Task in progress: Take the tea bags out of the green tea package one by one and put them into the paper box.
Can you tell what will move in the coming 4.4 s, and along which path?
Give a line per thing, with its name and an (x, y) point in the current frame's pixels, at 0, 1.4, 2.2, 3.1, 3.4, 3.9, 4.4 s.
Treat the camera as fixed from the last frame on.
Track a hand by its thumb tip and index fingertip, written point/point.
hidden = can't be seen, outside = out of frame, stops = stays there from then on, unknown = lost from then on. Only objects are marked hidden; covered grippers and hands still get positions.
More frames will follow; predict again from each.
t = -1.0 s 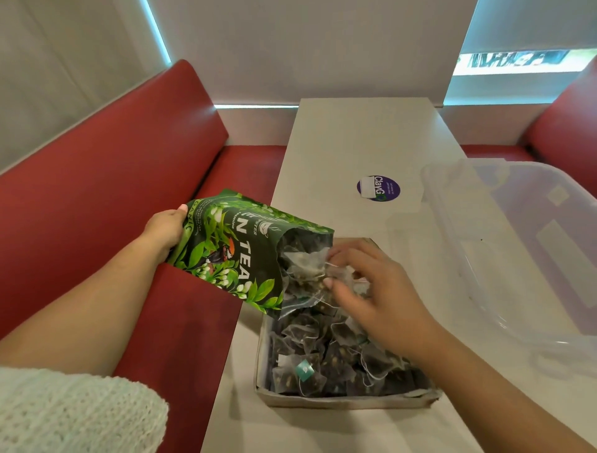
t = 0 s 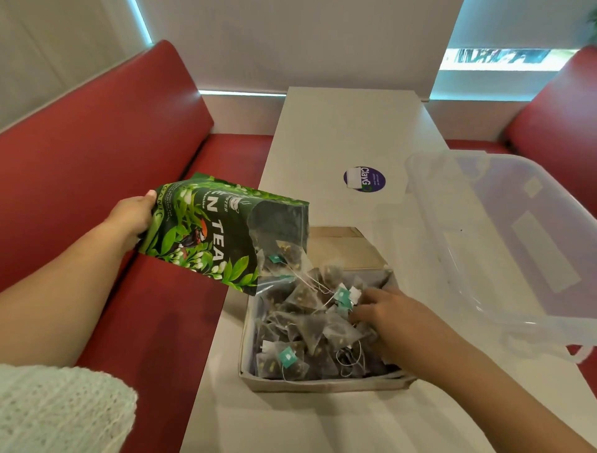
green tea package: (222, 234) (219, 235) (226, 239) (209, 230) (218, 243) (212, 241) (199, 227)
pyramid tea bag: hidden (244, 257) hidden (291, 307) hidden hidden hidden
pyramid tea bag: hidden hidden hidden (252, 248) (257, 259) (274, 289) (299, 297)
left hand: (154, 188)/(159, 201) (151, 188)/(159, 201) (170, 174)/(177, 189) (138, 178)/(144, 192) (171, 182)/(176, 195) (157, 185)/(157, 201) (133, 183)/(134, 199)
right hand: (362, 332)/(341, 313) (328, 303)/(323, 310) (248, 282)/(250, 270) (303, 297)/(288, 290) (245, 275)/(219, 249) (290, 300)/(261, 289) (307, 335)/(295, 318)

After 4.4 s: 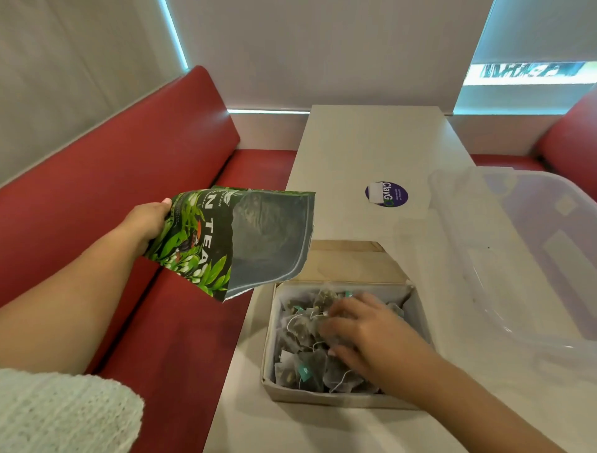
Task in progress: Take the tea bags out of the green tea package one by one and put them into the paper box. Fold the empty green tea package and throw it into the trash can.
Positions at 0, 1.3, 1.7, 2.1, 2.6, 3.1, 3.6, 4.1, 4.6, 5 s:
green tea package: (227, 238) (251, 210) (287, 135) (276, 121) (301, 104) (342, 105) (259, 157) (276, 266) (335, 282) (228, 365)
left hand: (171, 196)/(170, 211) (192, 248)/(198, 253) (206, 175)/(220, 184) (217, 159)/(228, 172) (233, 153)/(230, 174) (290, 155)/(268, 126) (213, 158)/(249, 152) (127, 224)/(65, 139) (212, 296)/(208, 285) (47, 431)/(86, 383)
right hand: (329, 347)/(317, 329) (323, 199)/(320, 191) (363, 127)/(361, 125) (336, 171)/(337, 194) (380, 171)/(374, 189) (388, 117)/(387, 102) (294, 210)/(279, 170) (386, 268)/(389, 152) (440, 271)/(435, 248) (380, 340)/(340, 335)

